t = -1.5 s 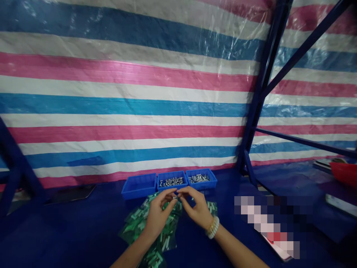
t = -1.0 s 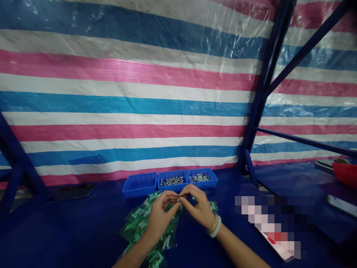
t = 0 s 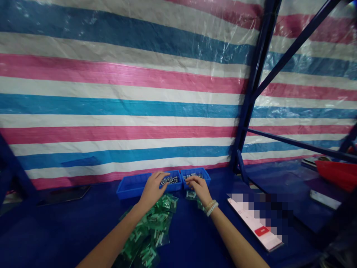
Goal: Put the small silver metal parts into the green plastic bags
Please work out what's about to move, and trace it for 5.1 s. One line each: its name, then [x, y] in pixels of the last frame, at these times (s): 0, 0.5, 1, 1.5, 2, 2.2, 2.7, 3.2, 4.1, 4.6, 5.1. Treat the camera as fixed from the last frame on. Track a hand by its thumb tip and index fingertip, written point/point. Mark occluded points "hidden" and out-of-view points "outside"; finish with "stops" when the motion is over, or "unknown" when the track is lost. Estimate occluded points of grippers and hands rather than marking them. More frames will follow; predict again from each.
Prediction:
pile of green plastic bags: [150, 227] [148, 232] [158, 237] [155, 231] stops
small green plastic bag: [191, 196] [191, 196] [190, 199] [169, 195] [167, 201] [168, 200] [168, 199] [140, 183] [141, 185] stops
left hand: [169, 180]/[172, 174] [158, 259]/[165, 213] [172, 245]/[177, 218] [165, 197]/[161, 189] [166, 202]/[162, 196] [160, 203]/[163, 208] [163, 203]/[162, 204] [141, 178]/[139, 176] [148, 182]/[151, 179] [167, 198]/[162, 195] [162, 200]/[161, 202]
right hand: [191, 182]/[185, 182] [192, 213]/[189, 197] [192, 196]/[190, 199] [173, 187]/[173, 193] [169, 200]/[172, 200] [176, 199]/[173, 203] [175, 201]/[171, 201] [177, 190]/[177, 190] [173, 202]/[176, 200] [172, 198]/[173, 194] [175, 199]/[174, 198]

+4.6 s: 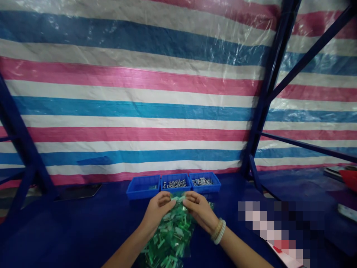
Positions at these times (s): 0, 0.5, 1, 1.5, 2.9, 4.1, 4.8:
small green plastic bag: [178, 200] [178, 203] [179, 205] [142, 178] [138, 188] stops
left hand: [177, 201]/[172, 198] [172, 204]/[172, 205] [171, 207]/[173, 212] [144, 180]/[146, 175] [166, 209]/[165, 201] [173, 201]/[173, 191] [169, 209]/[174, 216]
right hand: [183, 202]/[183, 198] [185, 203]/[184, 202] [189, 205]/[184, 207] [190, 197]/[188, 193] [187, 201]/[184, 201] [183, 203]/[182, 193] [192, 207]/[186, 215]

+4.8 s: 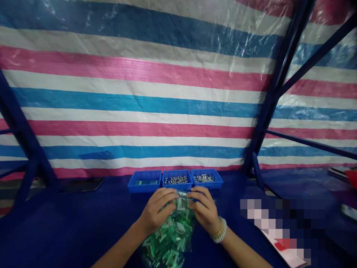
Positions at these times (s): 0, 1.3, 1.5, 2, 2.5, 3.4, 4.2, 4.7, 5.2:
small green plastic bag: [182, 199] [153, 182] [152, 181] [152, 181] [152, 181] [152, 181] hidden hidden hidden
small green plastic bag: hidden hidden [161, 201] [169, 195] [182, 200] [175, 196] [149, 183] hidden hidden
small green plastic bag: hidden hidden hidden hidden hidden hidden [147, 223] [148, 202] [177, 200]
left hand: [171, 205]/[176, 212] [153, 177]/[151, 176] [158, 208]/[155, 203] [168, 192]/[161, 190] [172, 205]/[178, 212] [170, 195]/[168, 192] [147, 186]/[145, 185] [149, 204]/[143, 200] [177, 202]/[172, 202]
right hand: [194, 204]/[187, 211] [189, 192]/[187, 191] [188, 194]/[186, 193] [184, 198]/[184, 193] [192, 200]/[188, 207] [189, 198]/[187, 188] [193, 197]/[188, 194] [190, 197]/[186, 193] [181, 202]/[183, 200]

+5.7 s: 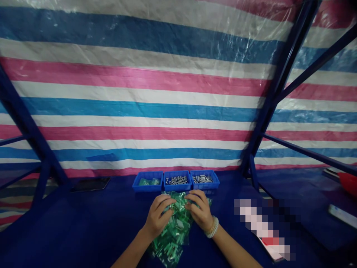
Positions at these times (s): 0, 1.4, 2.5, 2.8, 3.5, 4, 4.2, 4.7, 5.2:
small green plastic bag: hidden [165, 199] [179, 199] [181, 201] [155, 178] [156, 180] stops
small green plastic bag: hidden hidden hidden hidden hidden hidden hidden [171, 192] [180, 198]
left hand: [172, 208]/[173, 216] [169, 201]/[163, 200] [174, 204]/[173, 210] [172, 207]/[175, 214] [154, 176]/[152, 173] [158, 180]/[160, 179] [175, 198]/[169, 199] [169, 194]/[170, 191] [179, 197]/[176, 196]
right hand: [188, 204]/[185, 209] [187, 200]/[184, 200] [188, 203]/[183, 207] [191, 203]/[185, 209] [189, 196]/[186, 190] [190, 195]/[187, 192] [190, 195]/[187, 193] [190, 194]/[187, 191] [182, 199]/[180, 198]

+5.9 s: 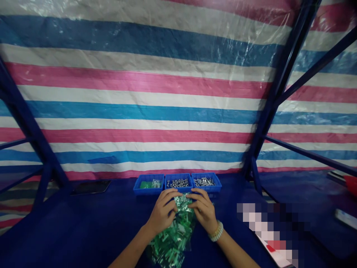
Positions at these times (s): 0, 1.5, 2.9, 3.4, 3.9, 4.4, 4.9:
small green plastic bag: hidden [162, 215] [182, 203] [181, 201] [145, 183] hidden hidden
left hand: [174, 208]/[177, 215] [160, 222]/[162, 209] [174, 207]/[177, 215] [178, 202]/[174, 196] [143, 182]/[144, 178] [154, 184]/[157, 182] [171, 201]/[175, 198]
right hand: [195, 204]/[189, 210] [190, 200]/[187, 199] [193, 208]/[186, 214] [188, 202]/[187, 193] [193, 194]/[191, 192] [195, 195]/[192, 194] [188, 202]/[188, 200]

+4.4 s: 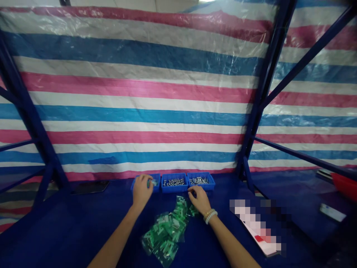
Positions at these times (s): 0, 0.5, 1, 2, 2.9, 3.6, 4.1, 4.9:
small green plastic bag: [181, 202] [180, 199] [174, 196] [171, 197] [149, 183] hidden hidden hidden
small green plastic bag: hidden hidden hidden hidden hidden [161, 209] [169, 202] [169, 204]
left hand: [150, 182]/[154, 180] [166, 197]/[170, 194] [172, 197]/[170, 194] [167, 195]/[166, 191] [143, 186]/[148, 180] [163, 212]/[162, 204] [168, 203]/[163, 201] [166, 203]/[163, 198]
right hand: [189, 192]/[187, 191] [182, 199]/[183, 196] [177, 198]/[180, 197] [184, 199]/[182, 196] [190, 196]/[188, 200] [186, 195]/[184, 200] [172, 204]/[174, 202] [178, 207]/[178, 195]

